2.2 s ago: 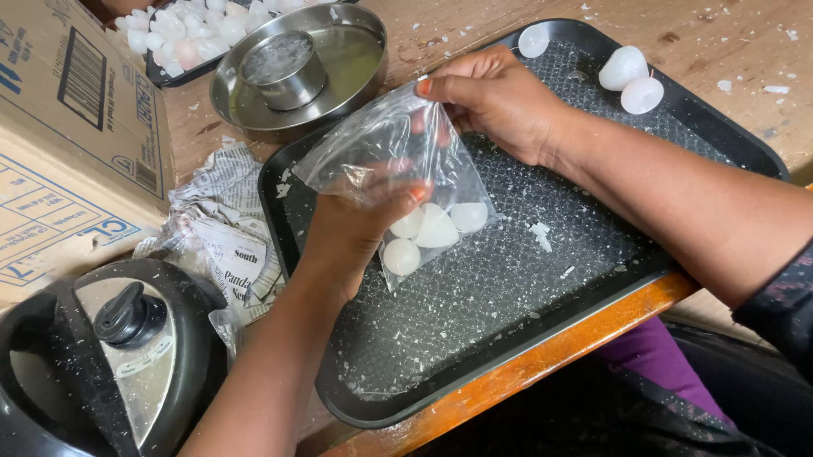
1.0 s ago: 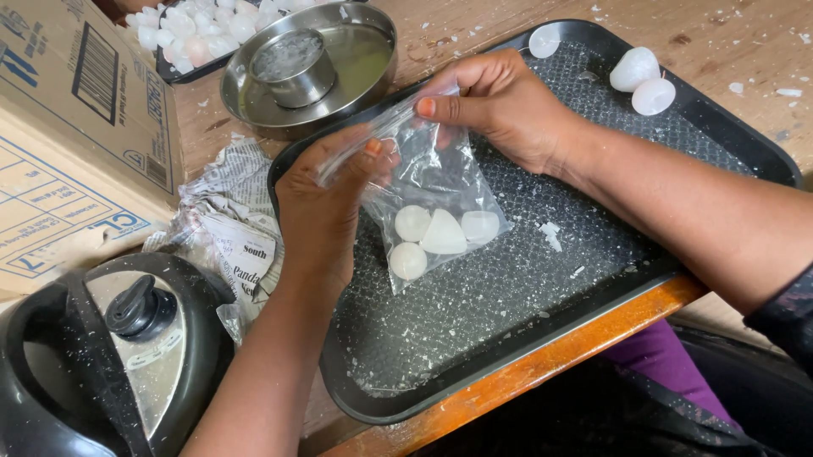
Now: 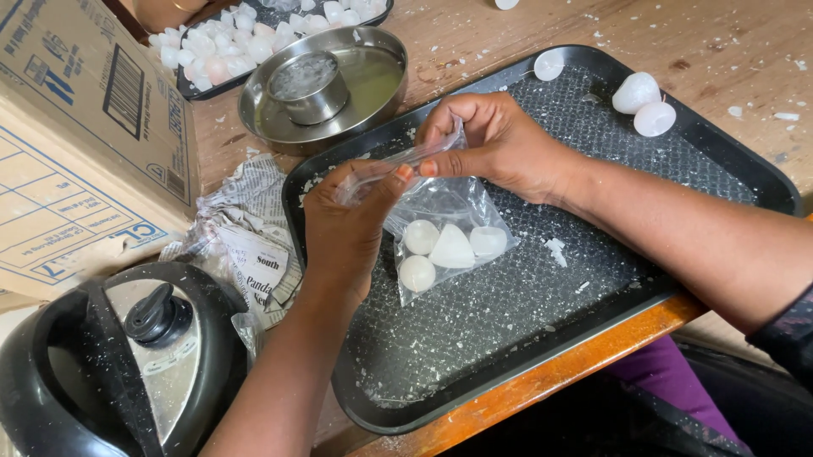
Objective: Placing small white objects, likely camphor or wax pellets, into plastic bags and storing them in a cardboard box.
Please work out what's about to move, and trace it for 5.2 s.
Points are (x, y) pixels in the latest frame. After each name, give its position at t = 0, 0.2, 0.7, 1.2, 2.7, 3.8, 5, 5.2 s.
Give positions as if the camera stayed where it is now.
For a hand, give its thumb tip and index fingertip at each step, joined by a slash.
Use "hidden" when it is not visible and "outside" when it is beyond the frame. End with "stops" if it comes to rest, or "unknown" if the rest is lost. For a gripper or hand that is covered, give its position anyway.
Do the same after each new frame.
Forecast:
clear zip bag with four white pellets: (434, 213) (435, 216) (436, 211) (430, 195) (429, 193) (433, 199) (422, 186) (428, 174)
left hand: (405, 176)/(401, 175) (405, 176)/(400, 173) (389, 169)/(393, 162) (350, 157)/(356, 165) (395, 159)/(396, 151) (406, 170)/(408, 164) (337, 149)/(366, 158) (342, 147)/(375, 145)
right hand: (427, 171)/(429, 158) (426, 168)/(426, 165) (426, 153)/(427, 150) (450, 115)/(464, 117) (434, 132)/(423, 145) (426, 157)/(421, 152) (456, 82)/(441, 101) (461, 73)/(445, 93)

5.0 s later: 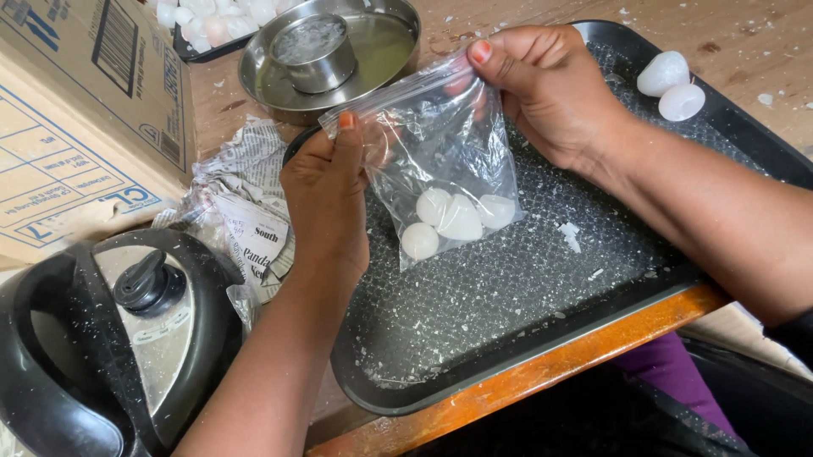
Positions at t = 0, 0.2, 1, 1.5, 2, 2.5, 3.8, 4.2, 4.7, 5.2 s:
clear zip bag with four white pellets: (434, 163) (441, 149) (446, 163) (451, 175) (452, 180) (449, 172) (452, 174) (447, 167) (445, 154) (454, 145)
left hand: (347, 118)/(377, 129) (353, 115)/(388, 116) (405, 132)/(413, 129) (416, 147)/(416, 139) (423, 155)/(418, 151) (413, 144)/(409, 144) (412, 140)/(408, 140) (412, 138)/(406, 132) (393, 131)/(391, 127) (394, 126)/(391, 126)
right hand: (478, 52)/(460, 72) (484, 41)/(465, 63) (453, 114)/(446, 101) (443, 134)/(440, 127) (442, 145)/(436, 139) (448, 117)/(440, 116) (444, 116)/(441, 112) (449, 109)/(444, 109) (457, 87)/(457, 85) (471, 66)/(468, 60)

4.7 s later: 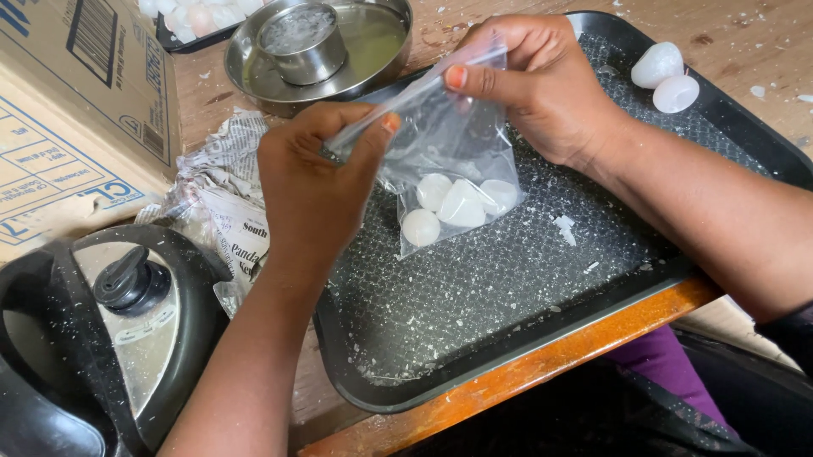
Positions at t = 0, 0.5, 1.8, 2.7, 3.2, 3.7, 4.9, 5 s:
clear zip bag with four white pellets: (442, 147) (451, 139) (449, 153) (447, 152) (447, 133) (449, 162) (438, 140) (439, 131)
left hand: (388, 124)/(386, 120) (390, 119)/(386, 119) (396, 119)/(384, 118) (388, 115)/(382, 122) (380, 111)/(387, 112) (428, 122)/(425, 92) (367, 114)/(355, 101) (357, 117)/(338, 106)
right hand: (454, 79)/(454, 77) (468, 57)/(465, 52) (467, 70)/(445, 94) (463, 82)/(460, 76) (467, 70)/(470, 67) (439, 120)/(449, 126) (483, 69)/(485, 76) (482, 53)/(472, 72)

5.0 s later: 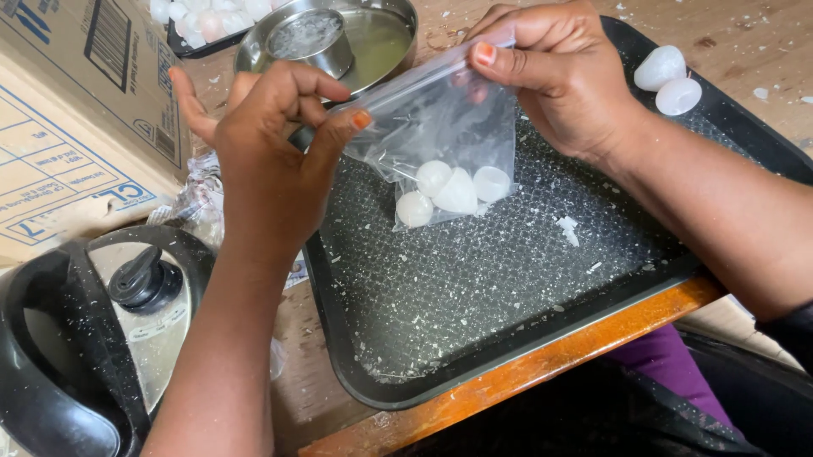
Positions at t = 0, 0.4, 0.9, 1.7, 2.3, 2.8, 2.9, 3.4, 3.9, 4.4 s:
clear zip bag with four white pellets: (438, 131) (437, 113) (402, 85) outside outside (741, 336) (737, 333) (782, 348) (741, 343) (734, 339)
clear zip bag of white pellets: hidden hidden hidden hidden hidden outside outside outside outside (812, 292)
left hand: (360, 117)/(342, 107) (413, 148)/(416, 115) (385, 124)/(401, 129) outside (775, 288)/(755, 273) (634, 329)/(617, 315) (621, 303)/(613, 271) (726, 378)/(733, 329) (671, 360)/(679, 329) (667, 333)/(677, 311)
right hand: (479, 56)/(470, 74) (497, 29)/(468, 69) (454, 162)/(426, 133) outside outside (673, 327)/(702, 327) (650, 310)/(687, 306) (744, 397)/(741, 367) (716, 384)/(718, 358) (736, 300)/(740, 289)

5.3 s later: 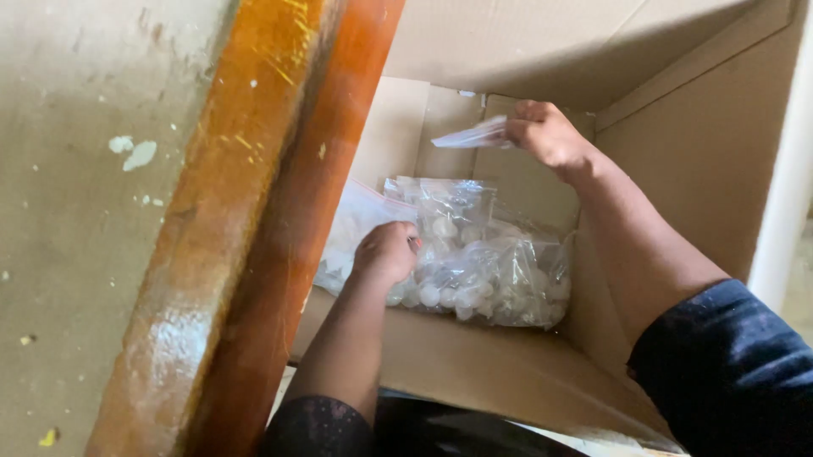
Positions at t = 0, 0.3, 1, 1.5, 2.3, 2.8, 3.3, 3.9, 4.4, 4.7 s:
clear zip bag of white pellets: (485, 152) (456, 250) (431, 245) (397, 276) (397, 276) hidden hidden hidden hidden hidden
left hand: (413, 247)/(415, 243) (419, 193)/(420, 193) (408, 249)/(399, 222) (412, 254)/(390, 226) (505, 344)/(451, 236) unknown
right hand: (514, 133)/(506, 138) (475, 180)/(464, 184) (474, 227)/(481, 215) (537, 304)/(519, 256) (504, 336)/(474, 239) outside outside outside unknown

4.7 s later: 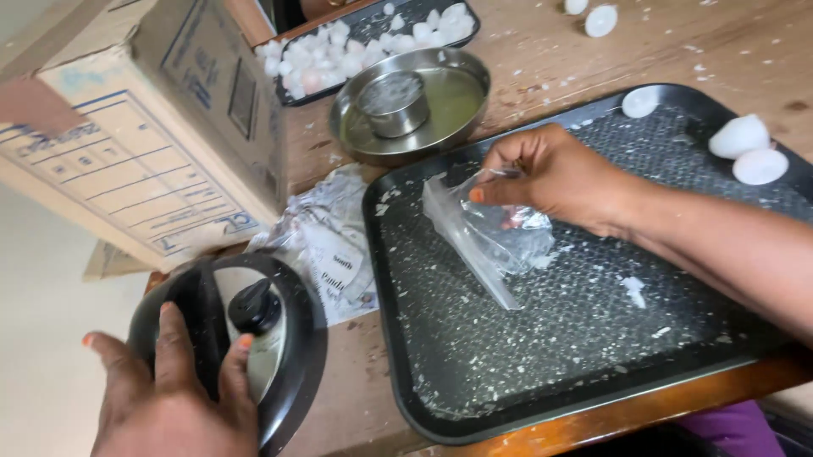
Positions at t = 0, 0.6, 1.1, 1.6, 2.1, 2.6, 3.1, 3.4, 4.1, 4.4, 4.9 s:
empty clear zip bag: (489, 235) (492, 163) (481, 168) (457, 178) (464, 183) (492, 192) (499, 216) (514, 169) (537, 173) (537, 202) (493, 212)
small round white pellet: (640, 102) (640, 102) (640, 102) (640, 102) (640, 102) (640, 102) (640, 102) (640, 102) (640, 102) (630, 115) (552, 190)
left hand: (238, 351)/(153, 316) (423, 166)/(434, 168) (436, 189)/(441, 191) (394, 157)/(417, 177) (396, 164)/(414, 186) (412, 166)/(420, 184) (412, 158)/(432, 175) (434, 184)/(443, 202) (539, 242)/(506, 241) (537, 258)/(527, 246) (488, 238)/(493, 241)
right hand: (478, 196)/(481, 196) (539, 132)/(542, 132) (535, 124)/(531, 137) (524, 143)/(514, 157) (526, 177)/(524, 179) (537, 128)/(559, 151) (530, 153)/(533, 170) (561, 108)/(555, 129) (667, 114)/(676, 84) (629, 145)/(622, 111) (561, 206)/(537, 165)

